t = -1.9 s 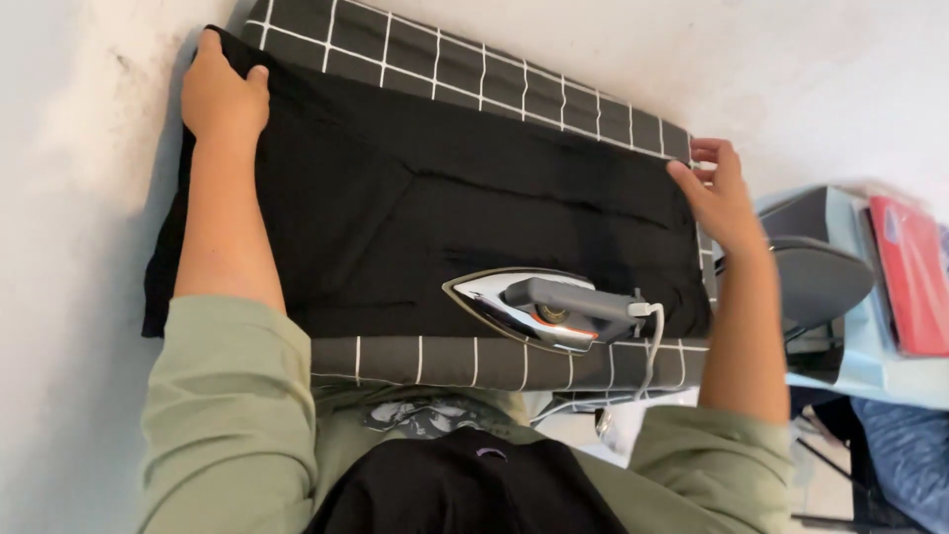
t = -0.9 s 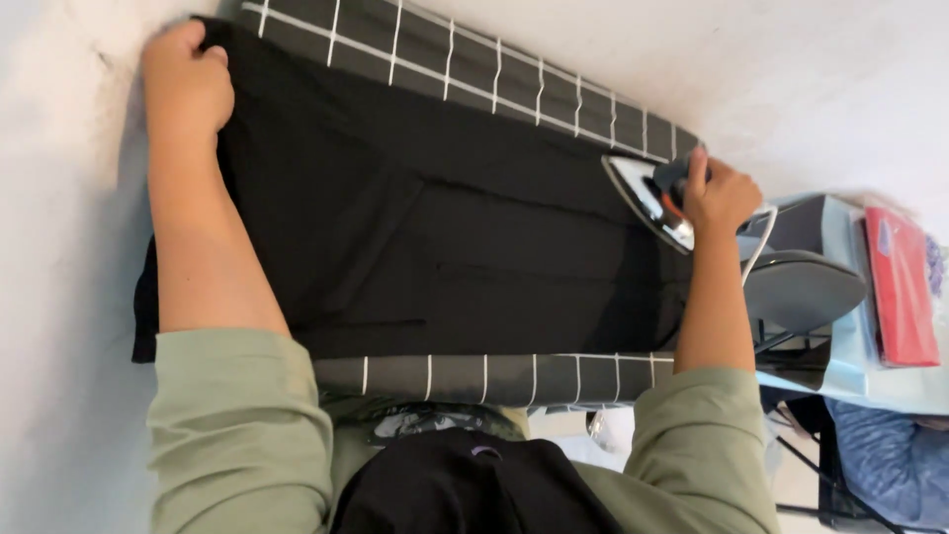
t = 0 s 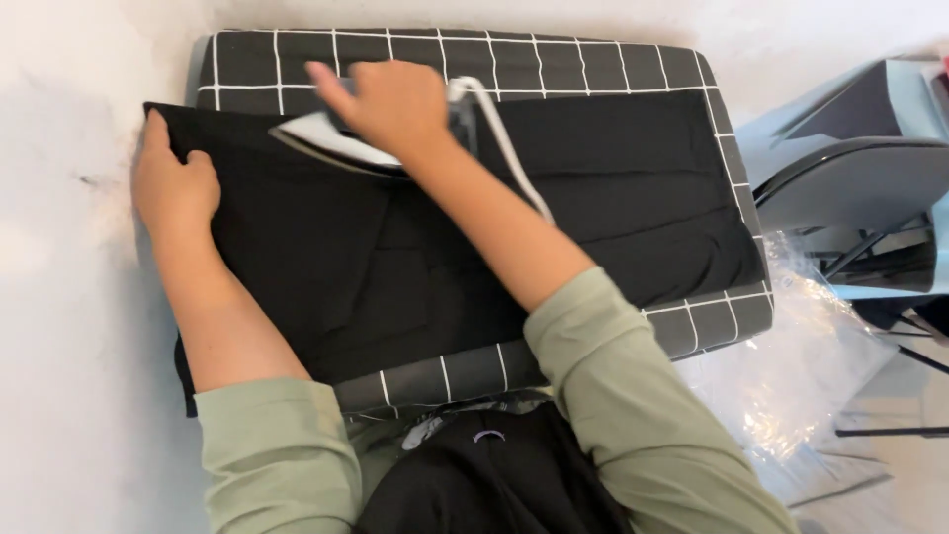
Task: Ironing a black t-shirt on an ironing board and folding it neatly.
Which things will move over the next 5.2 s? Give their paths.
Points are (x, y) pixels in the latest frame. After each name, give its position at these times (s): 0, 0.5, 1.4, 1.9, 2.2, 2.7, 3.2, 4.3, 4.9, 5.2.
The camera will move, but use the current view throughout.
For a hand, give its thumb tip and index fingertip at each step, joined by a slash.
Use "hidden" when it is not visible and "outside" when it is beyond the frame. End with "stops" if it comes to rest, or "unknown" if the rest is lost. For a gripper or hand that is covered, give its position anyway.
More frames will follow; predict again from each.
black t-shirt: (452, 225) (424, 235) (443, 241) (465, 224) (469, 227) (500, 229) (507, 235) (479, 222) (430, 231) (413, 220)
grey and silver clothes iron: (374, 136) (668, 138) (284, 152) (544, 137) (631, 132) (654, 132) (654, 132) (654, 132) (505, 162) (371, 215)
left hand: (184, 154)/(148, 111) (186, 162)/(146, 112) (184, 162)/(162, 120) (190, 172)/(161, 116) (204, 180)/(144, 149) (317, 355)/(267, 282) (244, 321)/(250, 307) (222, 200)/(177, 193) (209, 204)/(183, 205) (208, 195)/(179, 193)
right hand: (319, 72)/(374, 105) (682, 66)/(700, 98) (220, 81)/(293, 111) (520, 60)/(551, 104) (637, 54)/(652, 77) (346, 320)/(343, 277) (371, 240)/(374, 254) (535, 102)/(539, 94) (470, 136)/(525, 126) (321, 188)/(376, 175)

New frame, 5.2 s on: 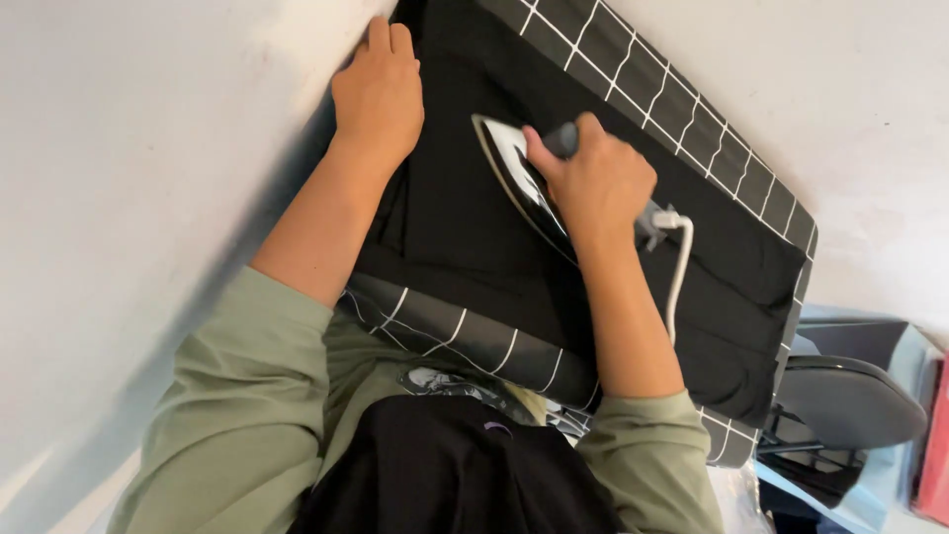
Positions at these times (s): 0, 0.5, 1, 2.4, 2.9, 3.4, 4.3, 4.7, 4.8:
black t-shirt: (564, 208) (564, 206) (557, 239) (557, 216) (558, 205) (557, 211) (519, 223) stops
grey and silver clothes iron: (564, 185) (611, 158) (542, 64) (766, 266) (552, 231) (482, 178) (692, 368) (734, 398) (705, 384)
left hand: (414, 60)/(396, 40) (403, 86)/(398, 37) (421, 64)/(400, 42) (419, 274)/(430, 268) (407, 252)/(411, 253) (396, 254)/(394, 263) (401, 253)/(413, 236) (445, 244)/(429, 234) (443, 240)/(432, 235)
right hand: (525, 130)/(581, 154) (601, 113)/(639, 130) (509, 14)/(548, 19) (760, 213)/(797, 248) (521, 194)/(564, 171) (439, 128)/(491, 114) (666, 340)/(701, 364) (718, 367)/(752, 410) (682, 356)/(714, 394)

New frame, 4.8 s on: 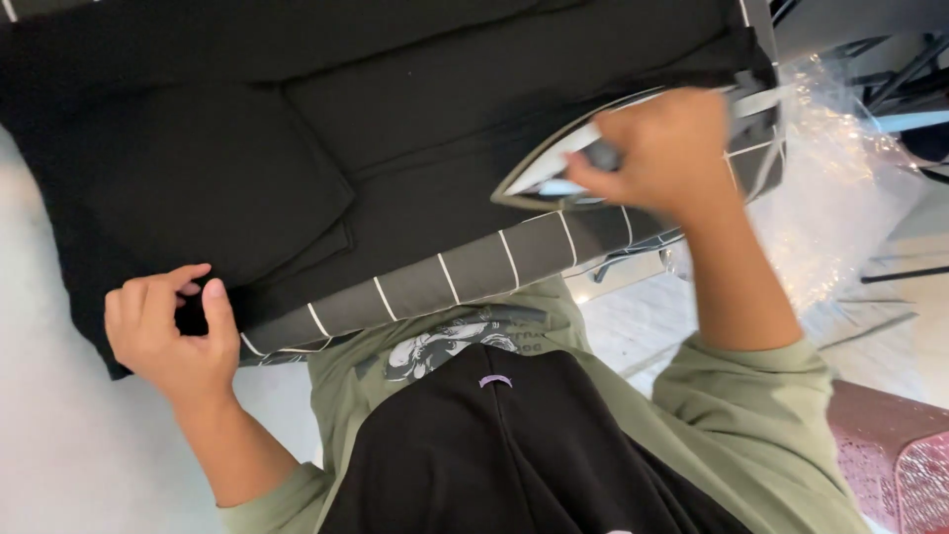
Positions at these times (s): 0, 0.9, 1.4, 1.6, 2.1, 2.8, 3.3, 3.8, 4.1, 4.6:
black t-shirt: (371, 148) (366, 129) (366, 129) (366, 129) (366, 129) (366, 129) (366, 129) (366, 129) (366, 129) (384, 122)
grey and silver clothes iron: (615, 156) (677, 127) (704, 87) (693, 90) outside outside outside outside stops
left hand: (206, 277)/(207, 274) (246, 200)/(243, 207) (396, 70)/outside (397, 72)/outside (402, 81)/outside (401, 80)/outside (394, 72)/outside (398, 67)/outside (398, 62)/outside (402, 65)/outside
right hand: (567, 149)/(633, 159) (648, 84)/(692, 113) (696, 10)/(728, 60) (678, 24)/(729, 58) outside outside outside outside outside outside

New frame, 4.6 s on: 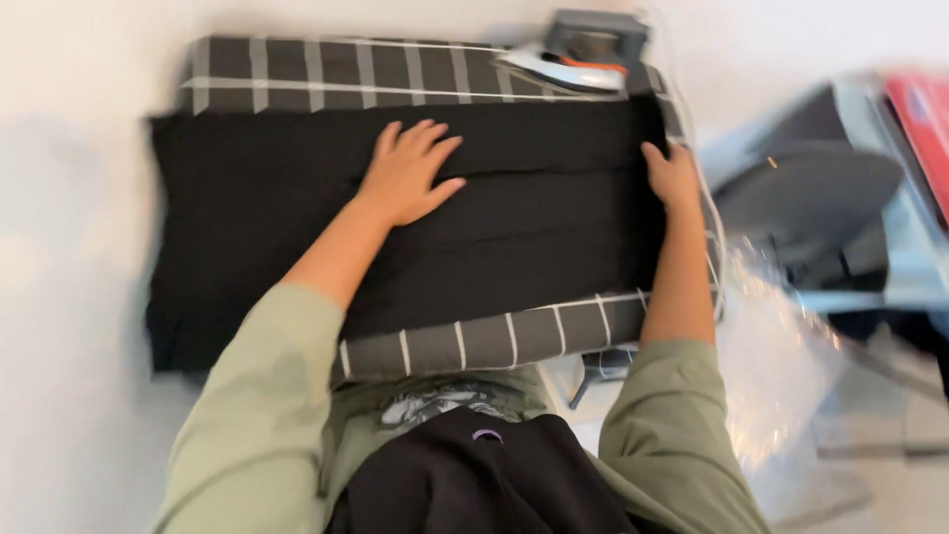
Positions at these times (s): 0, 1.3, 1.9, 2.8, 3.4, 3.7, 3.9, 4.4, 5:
black t-shirt: (423, 223) (361, 210) (343, 222) (429, 199) (432, 205) (442, 235) (442, 235) (444, 172) (439, 176)
left hand: (462, 179)/(458, 138) (178, 133)/(189, 126) (210, 182)/(121, 142) (333, 199)/(299, 154) (318, 299)/(322, 296) (316, 267)/(296, 269) (332, 129)/(290, 171) (339, 80)/(308, 59) (339, 92)/(327, 95)
right hand: (642, 140)/(656, 141) (194, 246)/(182, 191) (423, 135)/(445, 133) (572, 140)/(584, 121) (585, 283)/(585, 271) (600, 280)/(602, 272) (575, 160)/(587, 169) (574, 91)/(587, 82) (389, 258)/(387, 243)

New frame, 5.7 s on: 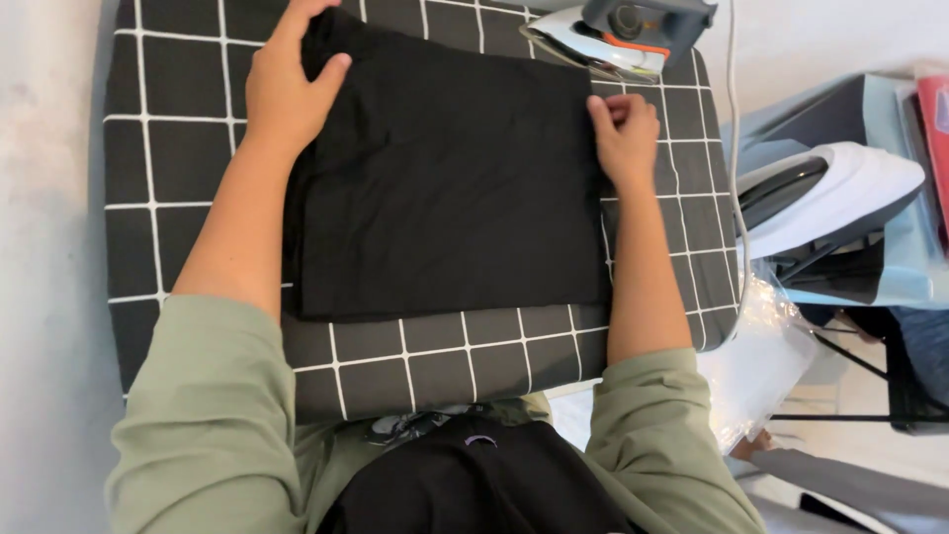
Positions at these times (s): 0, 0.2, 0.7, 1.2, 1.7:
black t-shirt: (452, 185) (450, 181) (461, 168) (455, 171) (450, 182)
left hand: (341, 56)/(332, 3) (333, 29)/outside outside/(321, 2) (346, 27)/(318, 6) (334, 24)/(323, 5)
right hand: (594, 100)/(604, 109) (591, 94)/(604, 102) (614, 88)/(610, 82) (609, 85)/(610, 79) outside

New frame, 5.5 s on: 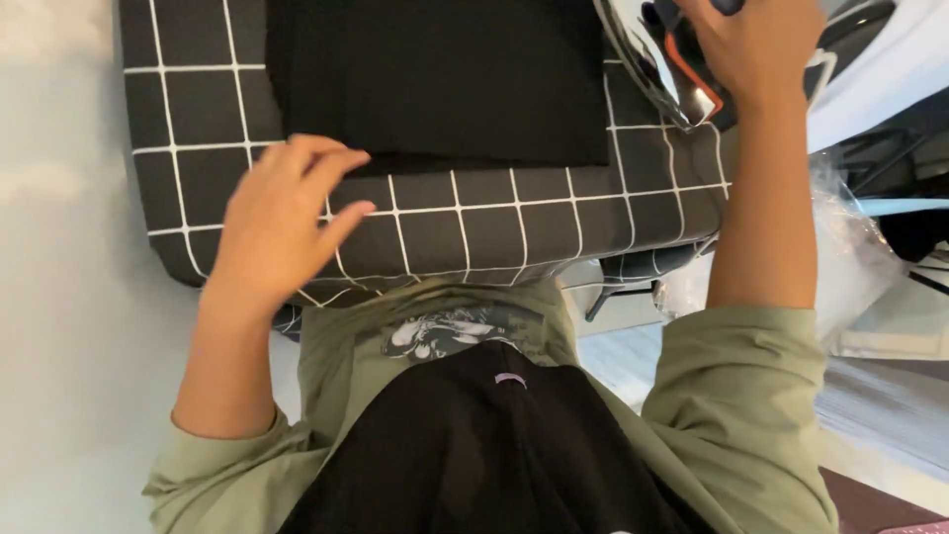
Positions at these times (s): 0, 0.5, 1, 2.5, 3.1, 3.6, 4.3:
black t-shirt: (440, 67) (433, 90) (449, 91) (467, 58) (469, 71) (445, 90) (472, 78)
grey and silver clothes iron: hidden (573, 99) (582, 130) (608, 83) outside outside outside
left hand: (372, 210)/(367, 160) (317, 154)/(319, 131) (285, 153)/(276, 85) outside outside outside outside

